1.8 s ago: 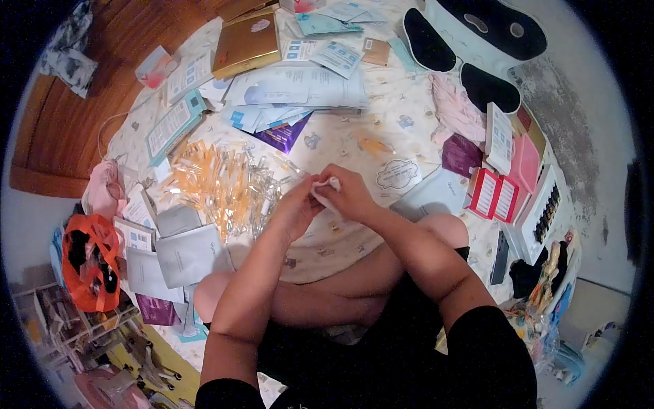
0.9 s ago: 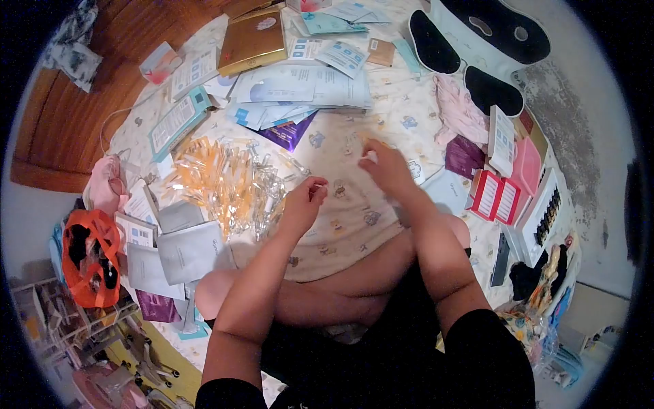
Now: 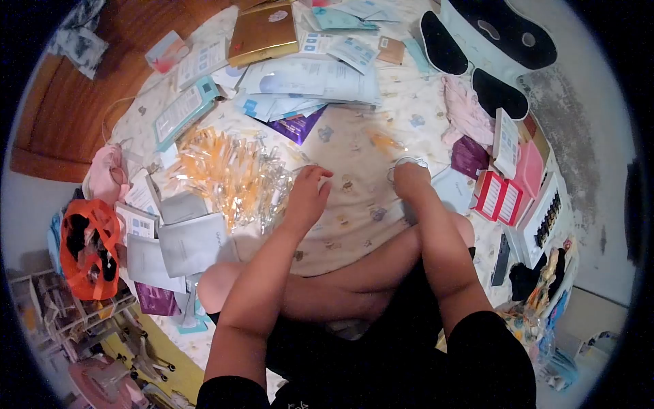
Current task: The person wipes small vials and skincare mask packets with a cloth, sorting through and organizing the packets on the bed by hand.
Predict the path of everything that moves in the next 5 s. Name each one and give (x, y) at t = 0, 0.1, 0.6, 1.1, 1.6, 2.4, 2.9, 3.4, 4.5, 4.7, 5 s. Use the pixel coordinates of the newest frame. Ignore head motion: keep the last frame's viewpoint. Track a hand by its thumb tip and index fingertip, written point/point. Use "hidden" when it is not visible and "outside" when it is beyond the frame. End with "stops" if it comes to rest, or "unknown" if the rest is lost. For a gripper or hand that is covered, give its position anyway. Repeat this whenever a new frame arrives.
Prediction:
white wiping cloth: (373, 153) (373, 154) (368, 154) (357, 167) (368, 155) (351, 179) (343, 173) (355, 170) (359, 158) (360, 158) (345, 181)
small clear vial: hidden hidden (344, 183) (345, 181) (342, 177) (336, 188) (330, 179) (337, 182) (306, 166) hidden hidden
left hand: (326, 185)/(326, 174) (331, 186)/(330, 175) (337, 180)/(339, 178) (344, 184)/(343, 183) (338, 184)/(338, 178) (347, 191)/(341, 185) (335, 189)/(337, 189) (330, 173)/(340, 186) (319, 194)/(312, 174) (321, 189)/(314, 167) (320, 183)/(321, 161)
right hand: (400, 185)/(402, 179) (391, 182)/(393, 173) (350, 158)/(355, 147) (350, 158)/(355, 151) (355, 155)/(359, 148) (341, 170)/(342, 171) (336, 180)/(338, 166) (344, 166)/(346, 160) (359, 169)/(355, 150) (362, 170)/(357, 151) (345, 190)/(337, 180)

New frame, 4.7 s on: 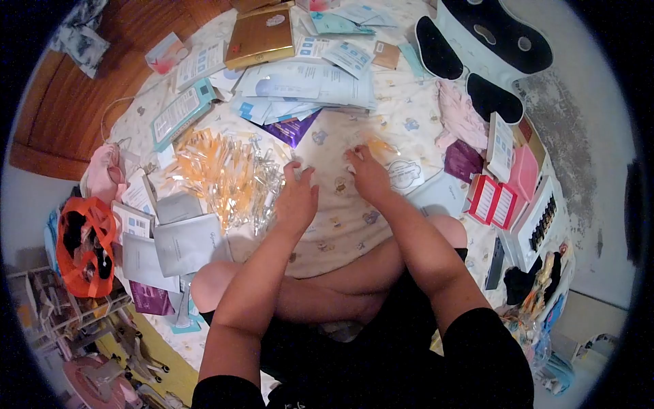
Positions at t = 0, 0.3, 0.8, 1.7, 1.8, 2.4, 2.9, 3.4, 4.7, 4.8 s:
white wiping cloth: (353, 162) (338, 184) (338, 172) (337, 175) (338, 173) (360, 134) (319, 183) (326, 182) (339, 182) (336, 171)
left hand: (313, 191)/(307, 169) (313, 185)/(314, 164) (327, 188)/(328, 186) (322, 181)/(319, 179) (326, 183)/(325, 183) (296, 179)/(291, 172) (304, 163)/(310, 157) (318, 176)/(322, 160) (322, 176)/(326, 182) (315, 172)/(321, 175)
right hand: (354, 173)/(350, 155) (337, 193)/(330, 183) (330, 176)/(331, 165) (326, 178)/(328, 168) (330, 177)/(332, 168) (364, 138)/(362, 127) (329, 192)/(317, 179) (321, 188)/(318, 178) (335, 163)/(339, 161) (330, 165)/(334, 161)

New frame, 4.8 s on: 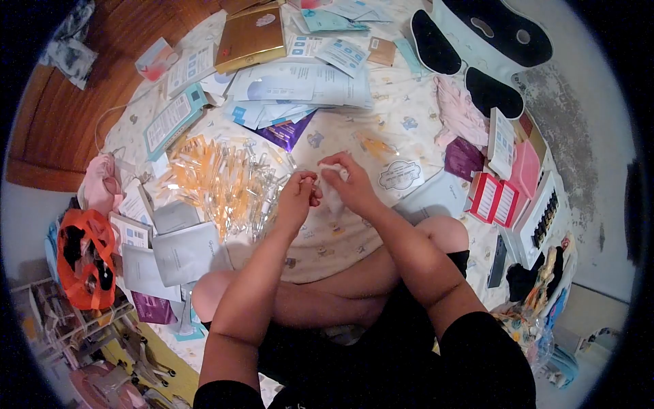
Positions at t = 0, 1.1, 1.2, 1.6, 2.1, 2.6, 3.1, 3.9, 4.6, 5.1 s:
white wiping cloth: (333, 176) (356, 164) (343, 187) (324, 202) (335, 193) (330, 195) (353, 161) (358, 157) (331, 193) (327, 193)
small orange vial: hidden hidden (369, 145) (369, 145) (369, 145) (369, 145) (369, 145) (340, 159) (312, 172) (309, 172)
small clear vial: hidden (304, 176) (310, 178) (300, 179) (319, 186) (314, 177) (310, 187) hidden hidden hidden
left hand: (312, 177)/(318, 180) (307, 184)/(299, 168) (313, 179)/(308, 161) (305, 174)/(309, 166) (318, 193)/(320, 186) (313, 177)/(318, 178) (313, 183)/(307, 175) (315, 186)/(310, 171) (319, 181)/(321, 180) (308, 174)/(313, 172)
right hand: (326, 170)/(330, 166) (360, 169)/(356, 146) (337, 170)/(329, 149) (314, 191)/(303, 172) (323, 183)/(325, 168) (322, 179)/(323, 169) (347, 162)/(351, 155) (351, 159)/(355, 150) (323, 176)/(324, 166) (320, 179)/(319, 170)

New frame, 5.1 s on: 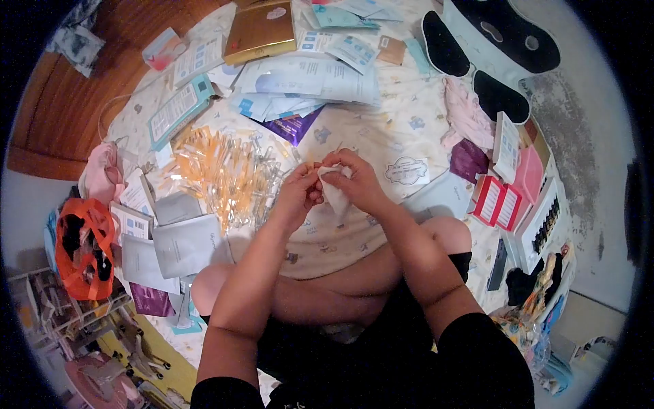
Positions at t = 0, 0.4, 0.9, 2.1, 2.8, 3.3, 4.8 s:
white wiping cloth: (334, 189) (343, 185) (332, 189) (366, 158) (329, 190) (345, 177) (338, 204)
small orange vial: (317, 167) (317, 172) (316, 169) (312, 182) hidden hidden hidden
left hand: (315, 169)/(320, 167) (320, 172)/(324, 173) (317, 178)/(321, 166) (303, 180)/(302, 170) (321, 174)/(324, 169) (327, 177)/(325, 171) (322, 175)/(341, 169)
right hand: (328, 174)/(327, 165) (341, 158)/(344, 152) (328, 171)/(331, 159) (367, 162)/(369, 155) (327, 173)/(332, 163) (349, 153)/(356, 147) (333, 189)/(331, 180)

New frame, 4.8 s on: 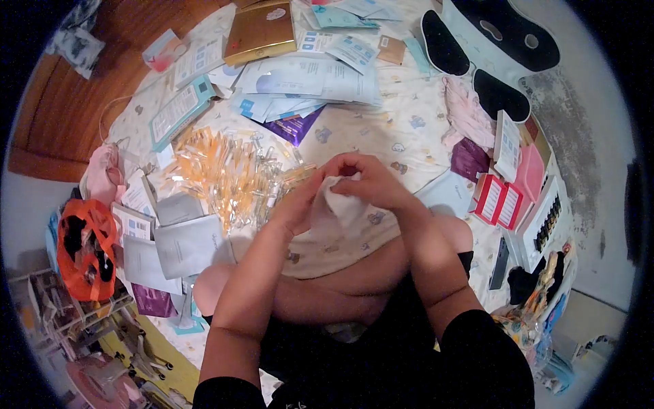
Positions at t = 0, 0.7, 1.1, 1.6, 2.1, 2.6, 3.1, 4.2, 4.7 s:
white wiping cloth: (339, 203) (304, 193) (352, 178) (357, 173) (357, 158) (322, 171) (369, 164) hidden (296, 207)
clear pouch with ornate white label: hidden (337, 160) (338, 169) (333, 161) (339, 165) (308, 163) (333, 166) (254, 165) (254, 165)
white mask packet with lavender circle: (284, 77) (284, 77) (284, 77) (284, 77) (284, 77) (284, 77) (284, 77) (277, 81) (269, 161)
left hand: (323, 174)/(342, 168) (299, 167)/(315, 154) (316, 168)/(331, 158) (314, 167)/(325, 152) (320, 175)/(326, 164) (294, 161)/(311, 156) (310, 161)/(322, 154) (294, 164)/(292, 151) (265, 146)/(280, 136)
right hand: (334, 189)/(332, 180) (306, 207)/(300, 185) (341, 156)/(347, 138) (348, 162)/(351, 141) (358, 154)/(360, 130) (322, 187)/(317, 168) (364, 139)/(361, 132) (316, 98)/(316, 91) (292, 205)/(289, 202)

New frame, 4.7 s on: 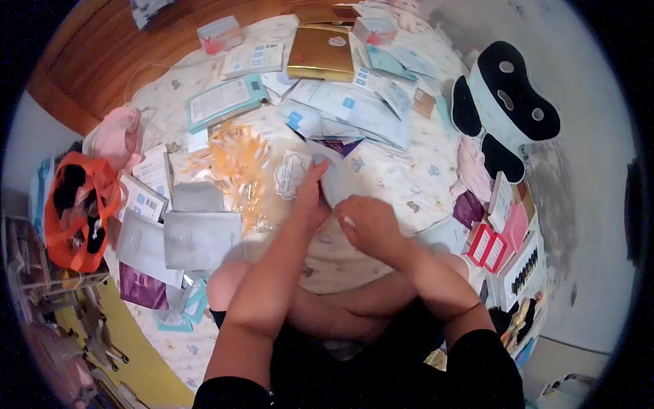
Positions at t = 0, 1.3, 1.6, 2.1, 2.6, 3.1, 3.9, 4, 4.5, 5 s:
white wiping cloth: (347, 220) (375, 193) (355, 205) (371, 196) (385, 188) (372, 136) (368, 230) (362, 233) (363, 203) (385, 182)
white mask packet with lavender circle: (333, 174) (360, 228) (354, 207) (358, 200) (288, 183) (279, 191) stops
white mask packet with lavender circle: hidden hidden hidden hidden hidden (347, 124) (366, 198) (368, 200) (362, 224) (373, 227)
left hand: (325, 160)/(334, 155) (357, 187)/(368, 191) (343, 177)/(359, 182) (353, 177)/(355, 171) (290, 163)/(278, 138) (321, 170)/(313, 141) (355, 179)/(370, 188) (350, 174)/(378, 185) (359, 184)/(377, 194) (365, 190)/(379, 203)
right hand: (344, 218)/(342, 214) (373, 195)/(379, 175) (352, 218)/(356, 188) (390, 179)/(373, 175) (369, 195)/(375, 185) (380, 133)/(377, 126) (356, 244)/(364, 215) (354, 248)/(357, 219) (361, 213)/(367, 181) (377, 189)/(388, 166)

